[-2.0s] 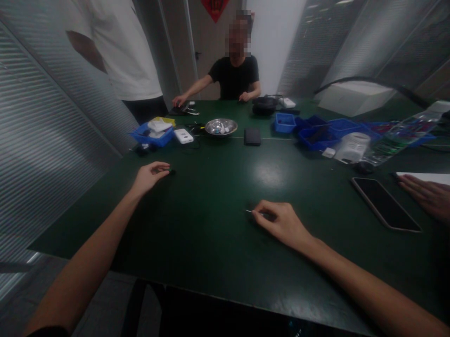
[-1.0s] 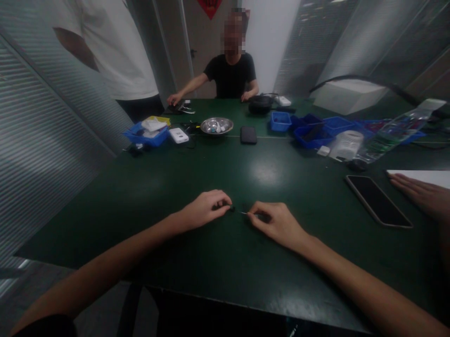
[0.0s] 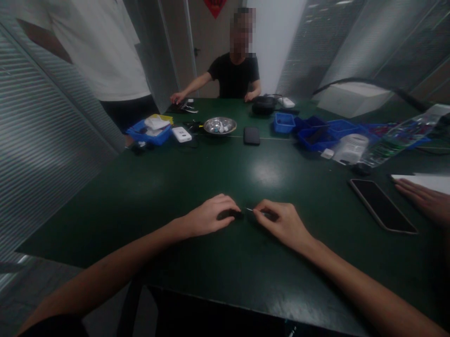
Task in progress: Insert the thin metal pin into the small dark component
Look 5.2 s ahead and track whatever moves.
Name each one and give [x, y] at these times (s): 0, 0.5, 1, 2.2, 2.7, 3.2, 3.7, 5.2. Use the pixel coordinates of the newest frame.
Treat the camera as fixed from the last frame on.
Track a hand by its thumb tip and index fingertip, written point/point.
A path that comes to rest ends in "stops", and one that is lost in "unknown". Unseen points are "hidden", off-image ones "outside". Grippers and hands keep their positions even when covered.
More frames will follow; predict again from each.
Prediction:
small dark component: [238, 214] [192, 185] [176, 172] [176, 172] [176, 172] [176, 172] [176, 172] [235, 209]
left hand: [234, 220]/[243, 216] [187, 187]/[195, 183] [168, 177]/[166, 177] [178, 174]/[177, 170] [177, 172]/[177, 170] [158, 164]/[161, 155] [157, 173]/[165, 157] [236, 214]/[238, 210]

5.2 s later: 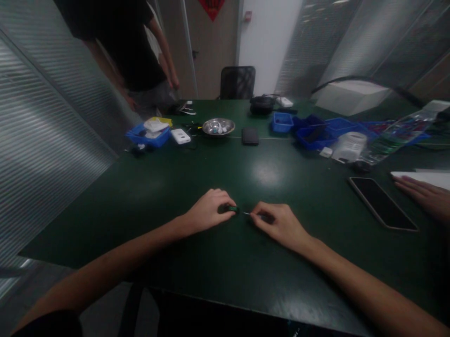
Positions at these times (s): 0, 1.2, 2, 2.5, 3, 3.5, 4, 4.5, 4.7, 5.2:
small dark component: [233, 209] [234, 212] [170, 172] [170, 173] [170, 173] [170, 173] [170, 173] [170, 173] [170, 174] [200, 186]
left hand: [234, 214]/[236, 210] [238, 219]/[241, 214] [168, 175]/[172, 170] [159, 176]/[157, 173] [164, 172]/[165, 166] [170, 174]/[170, 171] [170, 172]/[170, 171] [170, 172]/[171, 169] [169, 172]/[170, 168] [198, 190]/[202, 187]
right hand: [253, 216]/[253, 220] [247, 217]/[247, 221] [262, 208]/[255, 183] [263, 211]/[252, 187] [261, 211]/[248, 196] [261, 211]/[248, 201] [260, 212]/[248, 203] [260, 212]/[248, 204] [260, 212]/[248, 205] [249, 214]/[248, 212]

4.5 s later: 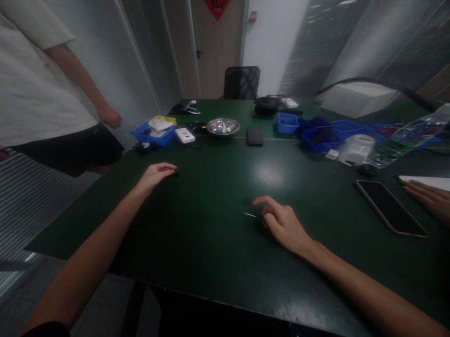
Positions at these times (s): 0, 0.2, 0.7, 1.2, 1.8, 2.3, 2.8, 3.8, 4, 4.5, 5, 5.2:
small dark component: [175, 172] [175, 173] [205, 186] [237, 215] [238, 216] [236, 216] [208, 202] [180, 175] stops
thin metal pin with dark handle: [254, 216] [254, 216] [250, 211] [252, 219] [251, 217] [245, 219] [250, 216] stops
left hand: [175, 172]/[176, 168] [174, 171]/[175, 167] [203, 189]/[207, 187] [240, 222]/[243, 218] [240, 222]/[243, 218] [241, 222]/[243, 218] [200, 204]/[211, 201] [172, 180]/[171, 178] [169, 175]/[169, 174] [178, 175]/[178, 171] stops
right hand: [267, 213]/[254, 205] [266, 213]/[254, 206] [255, 216]/[254, 213] [257, 223]/[257, 225] [256, 222]/[256, 224] [252, 223]/[251, 226] [255, 220]/[256, 224] stops

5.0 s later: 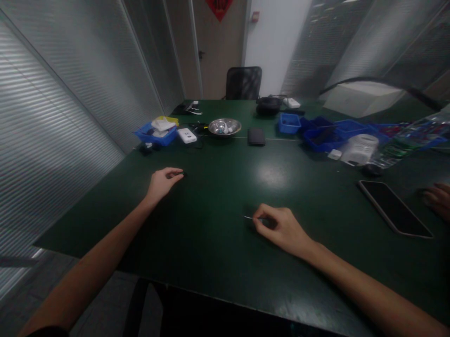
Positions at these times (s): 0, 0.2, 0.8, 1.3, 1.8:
small dark component: [183, 174] [183, 173] [189, 177] [243, 213] [242, 213]
left hand: [182, 176]/[181, 171] [181, 174]/[181, 172] [189, 179]/[189, 175] [247, 220]/[251, 217] [245, 220]/[248, 216]

